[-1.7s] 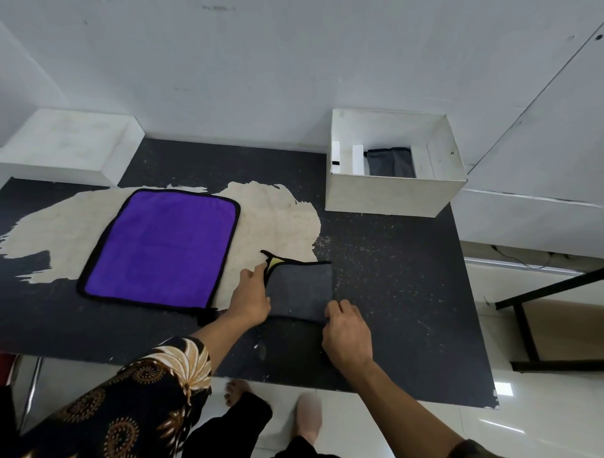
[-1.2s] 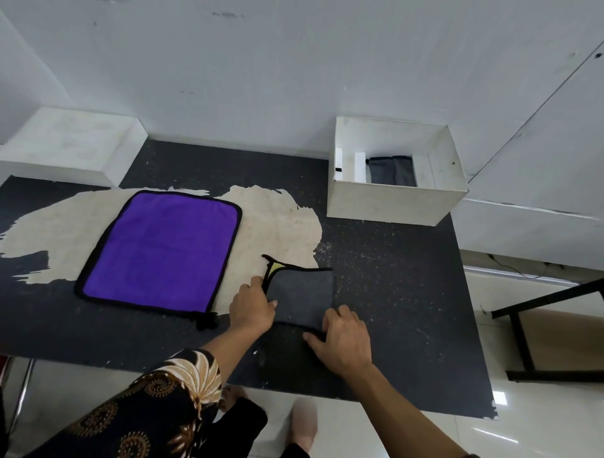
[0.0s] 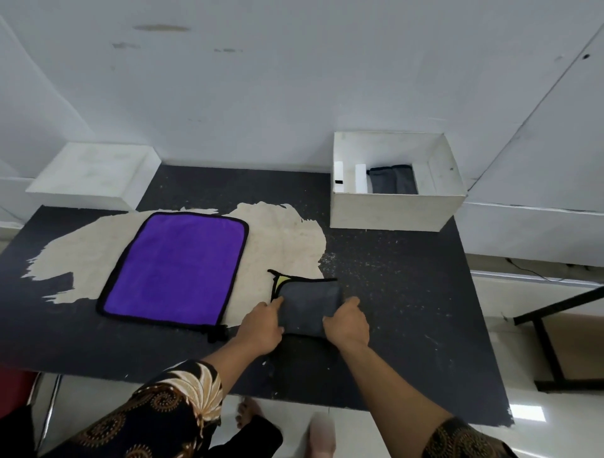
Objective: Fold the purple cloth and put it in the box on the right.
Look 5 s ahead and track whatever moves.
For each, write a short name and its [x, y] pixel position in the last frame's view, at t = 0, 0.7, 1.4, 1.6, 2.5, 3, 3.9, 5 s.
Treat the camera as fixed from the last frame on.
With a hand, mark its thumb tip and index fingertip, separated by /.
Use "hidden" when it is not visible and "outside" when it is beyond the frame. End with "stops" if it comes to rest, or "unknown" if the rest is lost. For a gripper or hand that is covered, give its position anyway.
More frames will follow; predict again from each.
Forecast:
grey cloth with yellow inner side: [308, 306] [341, 318] [333, 315] [326, 313] [316, 307] [315, 308] [304, 311] [381, 237]
left hand: [285, 325]/[281, 291] [347, 291]/[334, 294] [339, 280]/[333, 292] [329, 296]/[330, 288] [305, 291]/[302, 296] [302, 289]/[300, 290] [296, 302]/[299, 292] [370, 230]/[383, 221]
right hand: [327, 316]/[344, 308] [360, 323]/[364, 305] [351, 323]/[352, 311] [339, 320]/[339, 313] [311, 337]/[307, 333] [313, 348]/[302, 330] [306, 319]/[308, 310] [372, 231]/[386, 225]

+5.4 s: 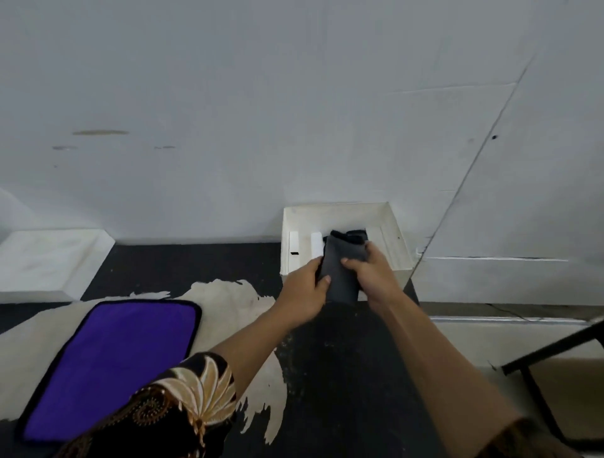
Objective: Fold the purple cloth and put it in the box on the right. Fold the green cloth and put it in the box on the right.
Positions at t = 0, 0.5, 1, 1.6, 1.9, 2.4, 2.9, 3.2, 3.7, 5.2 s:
grey cloth with yellow inner side: [342, 268] [348, 239] [373, 244] [375, 250] [374, 244] stops
purple cloth with grey back: [111, 364] [111, 364] [111, 364] [111, 364] [111, 364] [111, 364] [111, 364] [111, 364] [111, 364] [146, 356]
left hand: [330, 274]/[330, 257] [336, 251]/[337, 246] [372, 255]/[363, 256] [368, 240]/[360, 246] [369, 239]/[359, 242] [361, 242]/[356, 234] [301, 280]/[299, 254] [201, 342]/[194, 310] [95, 429]/[85, 383] [76, 451]/[93, 407]
right hand: [342, 259]/[345, 248] [350, 229]/[349, 217] [381, 218]/[376, 211] [396, 227]/[405, 215] [395, 229]/[403, 219] [390, 250]/[404, 235] [334, 287]/[351, 261] [246, 340]/[271, 305] [130, 430]/[174, 376] [111, 438]/[121, 420]

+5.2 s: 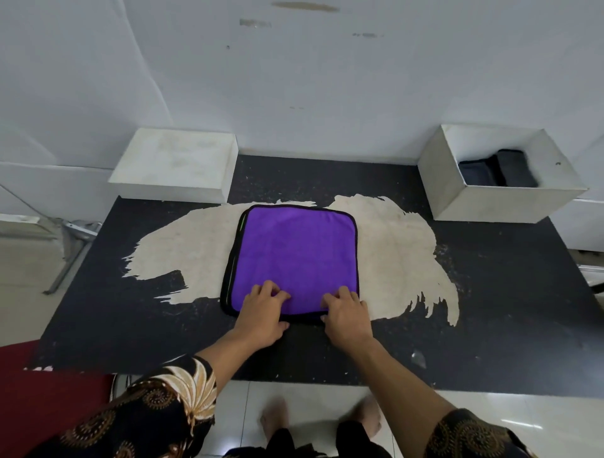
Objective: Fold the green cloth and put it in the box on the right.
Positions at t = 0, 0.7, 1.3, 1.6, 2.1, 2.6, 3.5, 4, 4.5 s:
purple cloth with grey back: [296, 259] [297, 256] [298, 243] [298, 240] [298, 249] [300, 239] [300, 248] [293, 246] [305, 227]
left hand: [291, 322]/[290, 290] [302, 307]/[290, 291] [244, 268]/[239, 261] [239, 235]/[244, 254] [255, 244]/[252, 260] [252, 250]/[251, 239] [250, 235]/[246, 244] [226, 247]/[246, 231] [256, 196]/[265, 187]
right hand: [321, 314]/[323, 301] [329, 302]/[327, 306] [344, 262]/[341, 265] [316, 274]/[329, 260] [347, 292]/[328, 301] [365, 254]/[370, 263] [352, 253]/[358, 261] [358, 263]/[347, 247] [378, 225]/[375, 220]

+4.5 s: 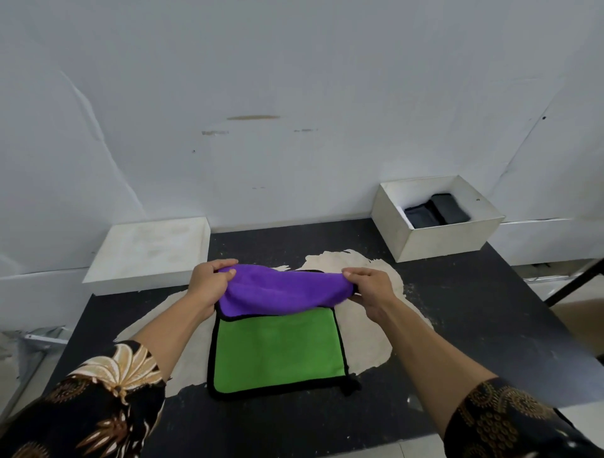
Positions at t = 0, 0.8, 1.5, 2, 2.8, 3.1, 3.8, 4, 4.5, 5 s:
purple cloth with grey back: [283, 291] [426, 243] [430, 325] [436, 333] [433, 331] [434, 332] [457, 341] [456, 329] [433, 321] [427, 316]
left hand: [233, 272]/[240, 262] [360, 245]/[367, 219] [375, 383]/[385, 373] [392, 402]/[385, 366] [387, 394]/[393, 383] [385, 389]/[393, 377] [419, 392]/[417, 392] [401, 335]/[403, 336] [377, 309]/[376, 312] [370, 301]/[366, 303]
right hand: [346, 278]/[342, 273] [493, 232]/[494, 209] [500, 357]/[491, 339] [509, 363]/[504, 348] [493, 378]/[483, 364] [497, 379]/[487, 364] [526, 372]/[524, 367] [511, 323]/[513, 319] [471, 292]/[477, 294] [461, 280]/[466, 283]

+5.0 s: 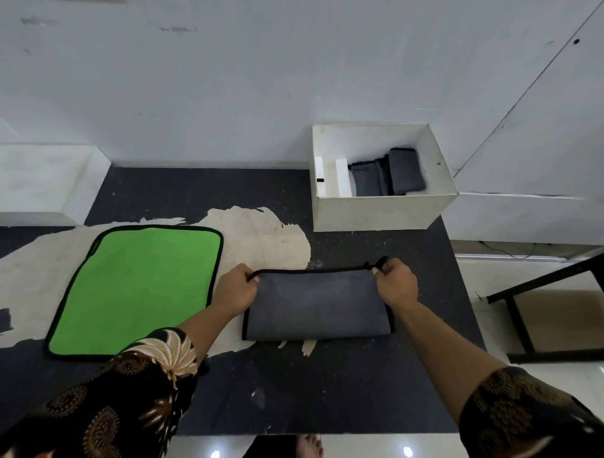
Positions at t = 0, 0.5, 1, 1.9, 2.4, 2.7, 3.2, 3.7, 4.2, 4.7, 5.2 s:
purple cloth with grey back: [317, 304] [315, 306] [313, 323] [317, 324] [324, 326] [342, 331] [311, 322] [289, 320] stops
left hand: [255, 278]/[252, 278] [264, 313]/[239, 309] [281, 326]/[262, 299] [280, 340]/[267, 300] [291, 352]/[289, 317] [346, 309]/[335, 309] [311, 303]/[311, 298] [257, 310]/[261, 305] [257, 312]/[255, 285] [284, 334]/[276, 297] [266, 338]/[249, 315]
right hand: [375, 268]/[382, 271] [366, 304]/[391, 303] [338, 323]/[359, 302] [364, 323]/[391, 302] [384, 339]/[397, 346] [390, 328]/[385, 323] [314, 340]/[316, 331] [276, 363]/[268, 355] [261, 364]/[260, 352] [293, 334]/[302, 300] [311, 333]/[331, 314]

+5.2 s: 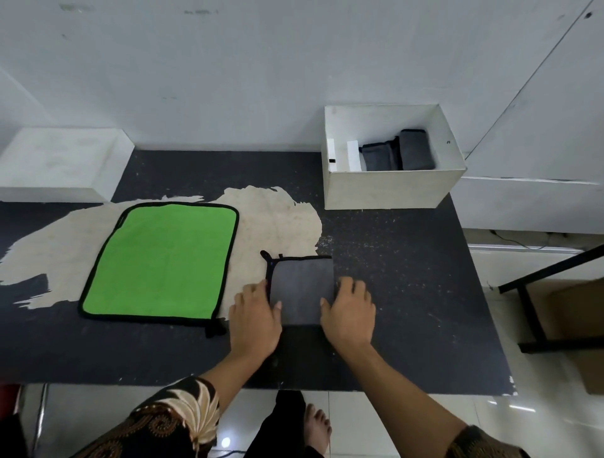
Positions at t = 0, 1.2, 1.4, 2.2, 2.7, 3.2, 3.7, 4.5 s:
purple cloth with grey back: [300, 291] [346, 310] [351, 316] [323, 299] [318, 302] [318, 304] [317, 277] [365, 188]
left hand: [279, 303]/[263, 282] [380, 284]/[342, 259] [371, 291]/[342, 263] [312, 270]/[310, 274] [304, 274]/[301, 278] [308, 295]/[291, 279] [303, 274]/[302, 270] [346, 182]/[346, 183]
right hand: [322, 299]/[341, 283] [369, 315]/[370, 309] [368, 315]/[368, 303] [320, 346]/[316, 334] [315, 361]/[305, 351] [323, 310]/[339, 293] [304, 297]/[307, 280] [363, 164]/[378, 162]

